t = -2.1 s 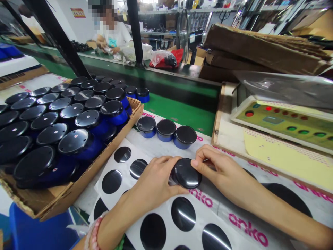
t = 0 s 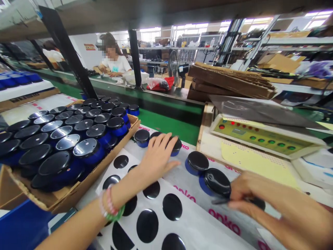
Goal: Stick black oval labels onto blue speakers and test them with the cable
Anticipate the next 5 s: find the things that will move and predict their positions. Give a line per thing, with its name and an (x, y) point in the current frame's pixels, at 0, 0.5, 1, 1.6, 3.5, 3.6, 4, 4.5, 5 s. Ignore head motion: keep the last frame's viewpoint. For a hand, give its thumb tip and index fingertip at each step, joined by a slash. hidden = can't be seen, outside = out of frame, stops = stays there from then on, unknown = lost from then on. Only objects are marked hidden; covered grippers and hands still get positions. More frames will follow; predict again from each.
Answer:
blue speaker with black top: (174, 145) (193, 233) (191, 231) (191, 231) (176, 167) stops
blue speaker with black top: (156, 138) (156, 138) (156, 138) (156, 138) (163, 207) (165, 209) stops
black oval label: hidden (197, 231) (194, 230) (194, 230) (177, 164) stops
left hand: (178, 163)/(177, 142) outside/(184, 195) outside/(183, 194) (195, 248)/(184, 195) (169, 223)/(151, 176) (171, 228)/(153, 176) (172, 230)/(155, 177) (173, 229)/(156, 178) (172, 227)/(156, 178)

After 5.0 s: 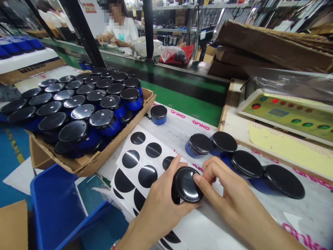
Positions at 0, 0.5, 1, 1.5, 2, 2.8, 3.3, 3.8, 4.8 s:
blue speaker with black top: (199, 146) (199, 146) (199, 146) (199, 146) (199, 146) (199, 146) (199, 146) (199, 146) (184, 91)
blue speaker with black top: (187, 185) (198, 180) (219, 164) stops
blue speaker with black top: (159, 114) (159, 114) (168, 149) (164, 160) (186, 196) (188, 199) (187, 198) (187, 198) (163, 81)
black oval label: (200, 143) (200, 143) (200, 143) (200, 143) (200, 143) (200, 143) (200, 143) (200, 143) (184, 87)
black oval label: (188, 184) (200, 178) (220, 162) stops
black oval label: hidden hidden hidden hidden (219, 235) (186, 204) (183, 202) (185, 203) (167, 91)
left hand: (195, 201)/(180, 154) (171, 175)/(171, 141) (176, 152)/(162, 125) (172, 168)/(150, 141) (187, 212)/(169, 167) (193, 218)/(176, 169) (194, 218)/(176, 169) (192, 215)/(178, 169) (178, 76)/(176, 70)
right hand: (198, 172)/(208, 188) (201, 192)/(195, 163) (204, 218)/(194, 211) (179, 215)/(173, 217) (219, 207)/(220, 208) (199, 186)/(201, 197) (198, 186)/(202, 196) (202, 194)/(198, 201) (182, 93)/(183, 90)

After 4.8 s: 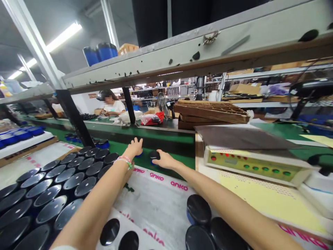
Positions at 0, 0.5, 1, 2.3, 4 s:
blue speaker with black top: (199, 210) (197, 204) (176, 174) hidden hidden
blue speaker with black top: (155, 157) (146, 155) (146, 155) hidden hidden
blue speaker with black top: (200, 240) (203, 247) hidden hidden hidden
blue speaker with black top: (227, 235) (229, 242) (210, 189) hidden hidden
black oval label: (199, 208) (197, 202) (177, 174) hidden hidden
black oval label: (155, 154) (145, 152) (145, 152) hidden hidden
black oval label: (200, 239) (203, 246) hidden hidden hidden
black oval label: (134, 170) (135, 147) (135, 147) hidden hidden
left hand: (149, 145)/(147, 141) outside/(212, 220) (180, 192)/(175, 171) (163, 153)/(162, 146) (163, 168)/(160, 164)
right hand: (154, 159)/(156, 155) outside/(213, 209) (209, 199)/(202, 177) unknown

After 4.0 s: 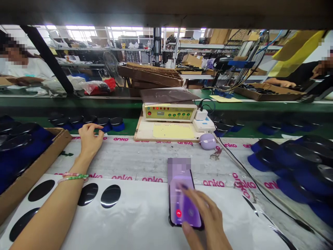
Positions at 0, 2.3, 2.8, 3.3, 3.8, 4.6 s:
purple earbud case: (208, 142) (211, 139) hidden hidden hidden outside
left hand: (104, 128)/(101, 126) (106, 132)/(110, 132) unknown
right hand: (188, 219)/(190, 190) (218, 149)/(202, 138) unknown

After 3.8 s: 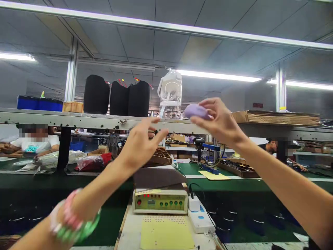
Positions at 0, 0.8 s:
purple earbud case: (196, 112) (183, 114)
left hand: (168, 131)/(162, 119) (176, 110)/(157, 93)
right hand: (188, 123)/(193, 110) (182, 112)/(183, 108)

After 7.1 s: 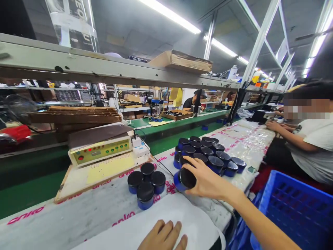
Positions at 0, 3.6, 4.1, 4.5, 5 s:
white sheet of black labels: (156, 228) hidden outside outside outside
blue speaker with black top: (135, 182) (135, 182) (135, 182) (134, 181) (94, 200)
black test cable: (171, 174) (171, 174) (159, 171) (147, 169) (128, 165)

